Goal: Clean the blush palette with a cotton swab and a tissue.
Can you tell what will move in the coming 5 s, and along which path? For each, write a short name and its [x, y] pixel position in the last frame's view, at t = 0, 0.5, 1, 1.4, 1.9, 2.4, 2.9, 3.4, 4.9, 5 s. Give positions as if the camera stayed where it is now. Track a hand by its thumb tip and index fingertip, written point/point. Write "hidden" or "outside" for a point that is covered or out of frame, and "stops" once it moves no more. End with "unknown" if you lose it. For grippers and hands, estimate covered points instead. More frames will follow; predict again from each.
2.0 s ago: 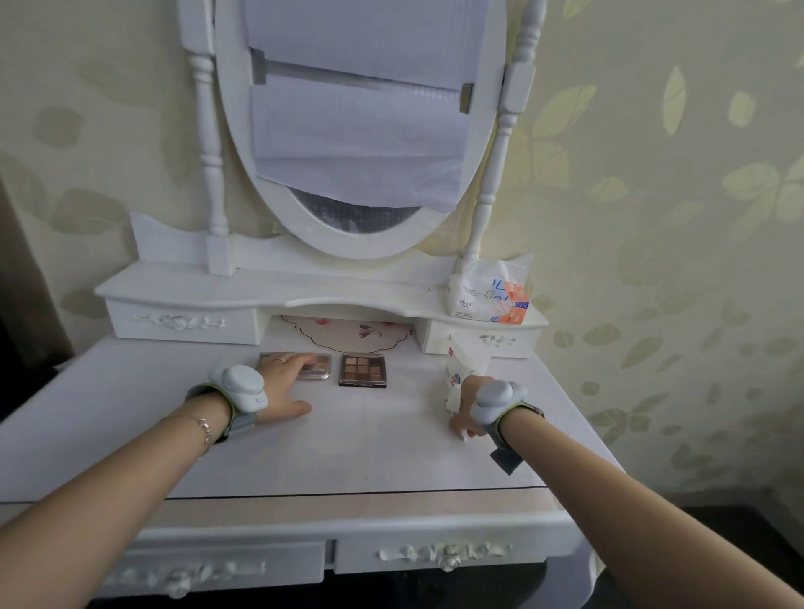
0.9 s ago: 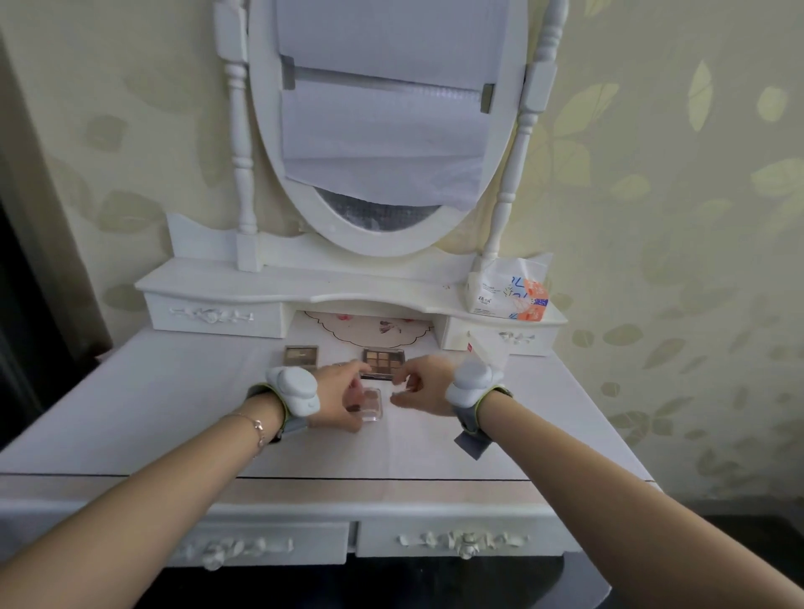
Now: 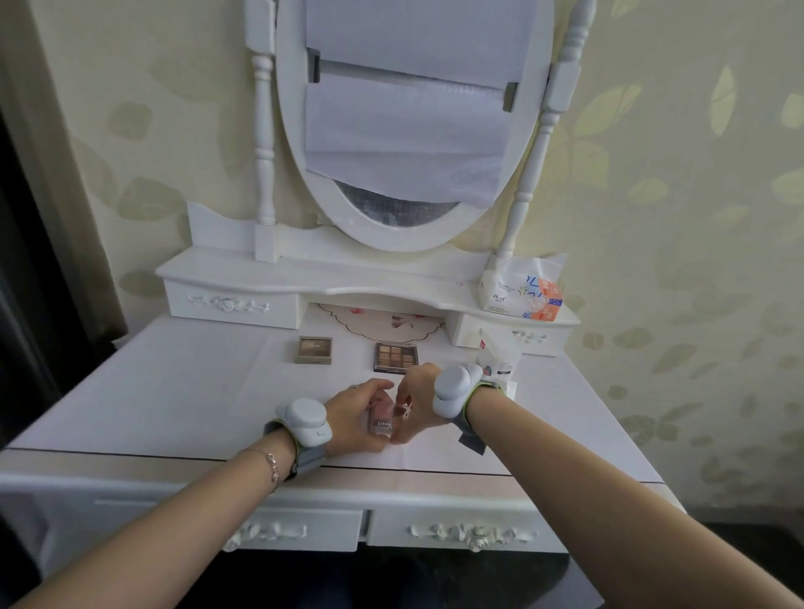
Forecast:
cotton swab: [406, 409] [403, 405] [401, 405] hidden hidden hidden [437, 360] [418, 383] [406, 405] [407, 407]
left hand: [392, 440]/[392, 385] [397, 440]/[397, 388] [395, 437]/[399, 389] [405, 441]/[393, 384] [397, 445]/[383, 357] [392, 443]/[387, 399] stops
right hand: [388, 438]/[409, 414] [395, 437]/[416, 412] [397, 432]/[418, 409] [392, 422]/[415, 417] [396, 361]/[406, 384] [401, 364]/[407, 380] [427, 366]/[431, 368] [419, 393]/[417, 395] [415, 405]/[416, 413] [415, 406]/[416, 413]

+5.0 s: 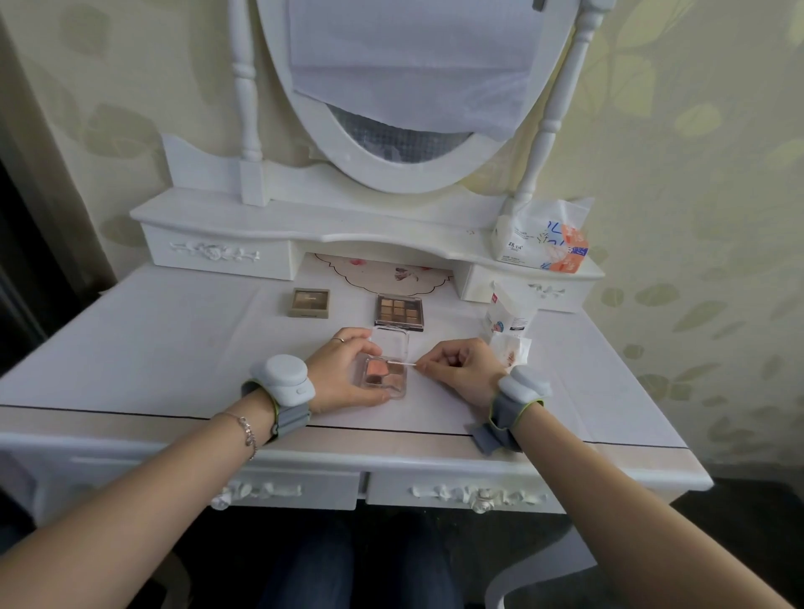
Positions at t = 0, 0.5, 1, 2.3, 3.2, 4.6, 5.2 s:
cotton swab: [408, 364] [407, 370] [406, 370] [406, 376] [419, 368] stops
right hand: [417, 363]/[418, 370] [417, 371]/[419, 377] [418, 369]/[421, 376] [419, 376]/[420, 384] [431, 369]/[434, 378] [429, 377]/[437, 386] [429, 375]/[437, 384]

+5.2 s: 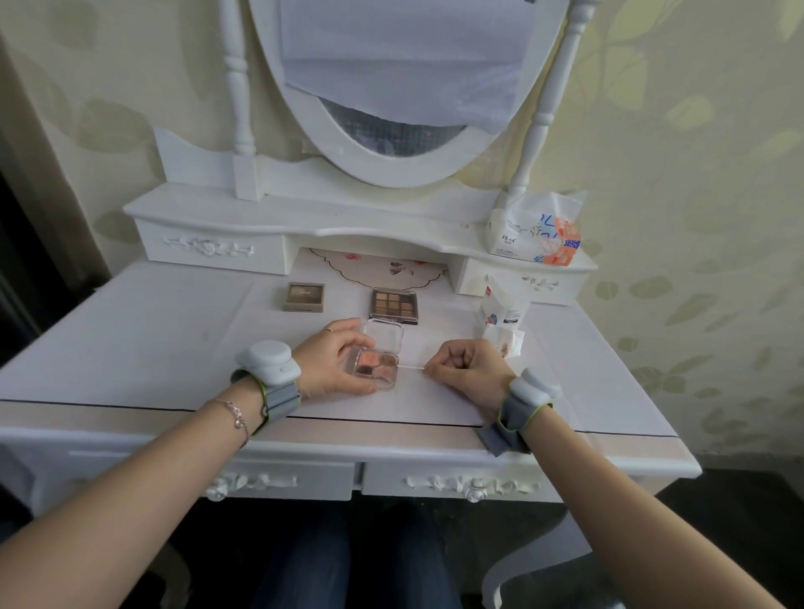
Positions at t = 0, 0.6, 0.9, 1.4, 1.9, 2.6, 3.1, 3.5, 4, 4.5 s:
cotton swab: [415, 367] [411, 382] [414, 352] [387, 356] [384, 354] [386, 367] [387, 377] [397, 355] [384, 357] [391, 355]
left hand: [377, 398]/[379, 352] [376, 400]/[378, 354] [385, 398]/[378, 350] [390, 403]/[381, 351] [385, 397]/[382, 351] [387, 399]/[382, 352] [386, 399]/[381, 352] [385, 394]/[382, 347] [395, 397]/[379, 346] [389, 397]/[378, 344]
right hand: [423, 368]/[431, 376] [419, 381]/[426, 388] [425, 356]/[427, 363] [394, 352]/[395, 360] [389, 353]/[389, 359] [390, 365]/[393, 371] [392, 375]/[396, 380] [403, 358]/[405, 364] [391, 360]/[391, 366] [401, 360]/[401, 366]

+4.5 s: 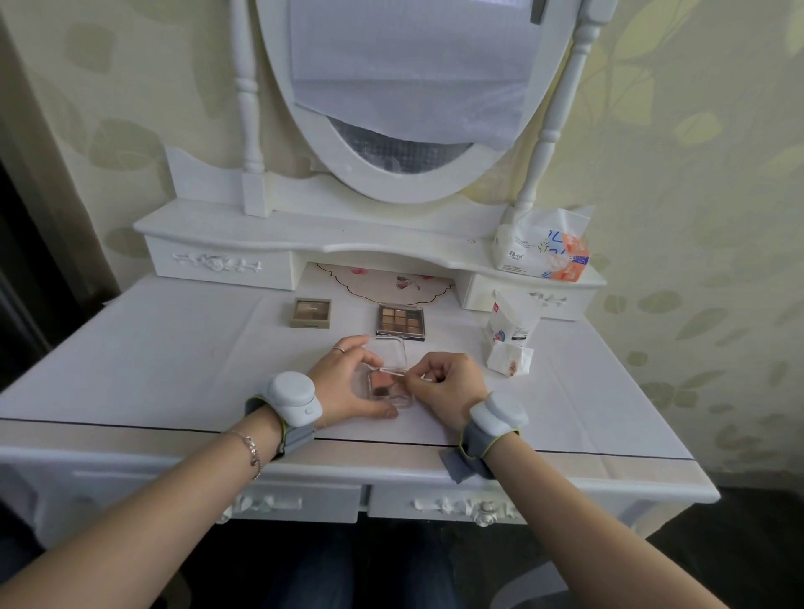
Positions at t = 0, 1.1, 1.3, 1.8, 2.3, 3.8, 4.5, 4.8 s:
cotton swab: [398, 373] [428, 370] [414, 375] [416, 379] [413, 384] [415, 386] [418, 382] [416, 379]
right hand: [408, 378]/[409, 385] [430, 370]/[434, 377] [422, 374]/[423, 381] [423, 380]/[425, 385] [420, 384]/[423, 389] [422, 386]/[424, 390] [426, 381]/[426, 384] [425, 377]/[427, 382]

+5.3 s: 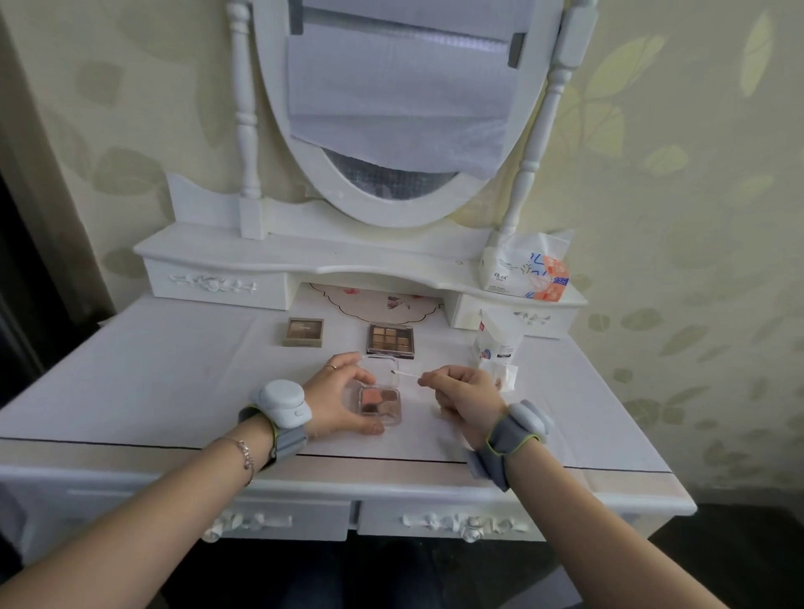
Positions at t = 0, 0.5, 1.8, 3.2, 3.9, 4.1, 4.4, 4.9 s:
cotton swab: [412, 375] [486, 360] [510, 389] hidden [438, 311] [409, 323] [391, 365] [399, 401]
crumpled white tissue: [499, 375] [499, 375] [498, 380] [496, 386] [460, 378] stops
left hand: [389, 440]/[378, 384] [440, 388]/[439, 352] [477, 377]/[478, 373] [475, 374]/[476, 376] [380, 366]/[389, 361] [378, 386]/[377, 361] [372, 434]/[375, 371] [375, 437]/[381, 374]
right hand: [421, 379]/[425, 387] [497, 368]/[498, 377] [514, 390]/[522, 398] [516, 387]/[512, 392] [443, 324]/[440, 329] [410, 336]/[413, 347] [397, 380]/[395, 385] [410, 405]/[398, 405]

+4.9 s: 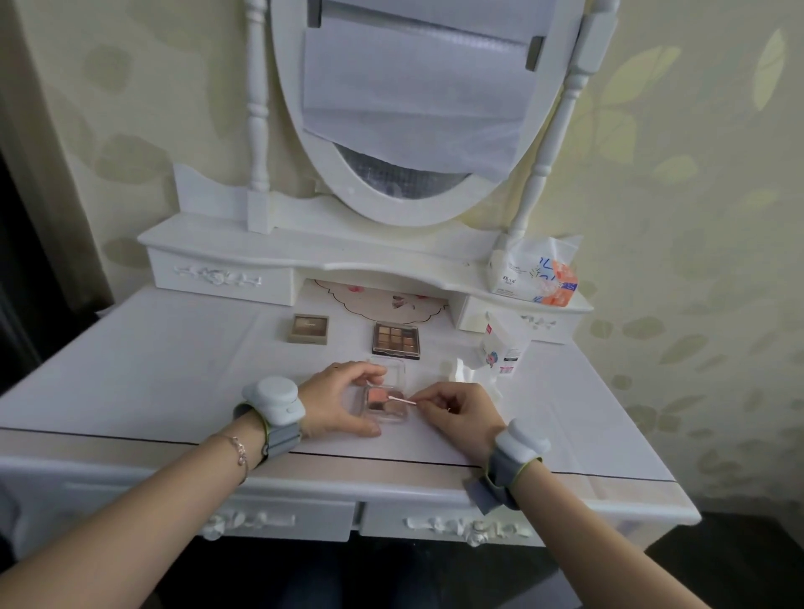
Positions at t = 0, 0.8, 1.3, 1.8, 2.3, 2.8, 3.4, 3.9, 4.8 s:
cotton swab: [407, 401] [405, 409] [407, 407] [409, 411] [403, 416] [401, 420] [407, 414] [398, 419] [402, 407]
left hand: [383, 436]/[389, 372] [382, 429]/[391, 373] [384, 430]/[391, 371] [387, 433]/[389, 372] [387, 438]/[389, 372] [372, 428]/[381, 373] stops
right hand: [418, 404]/[406, 404] [412, 405]/[407, 405] [413, 403]/[407, 404] [417, 406]/[412, 409] [409, 413]/[407, 417] [407, 417]/[404, 423] [411, 411]/[409, 416] [401, 415]/[397, 420] [407, 402]/[405, 409]

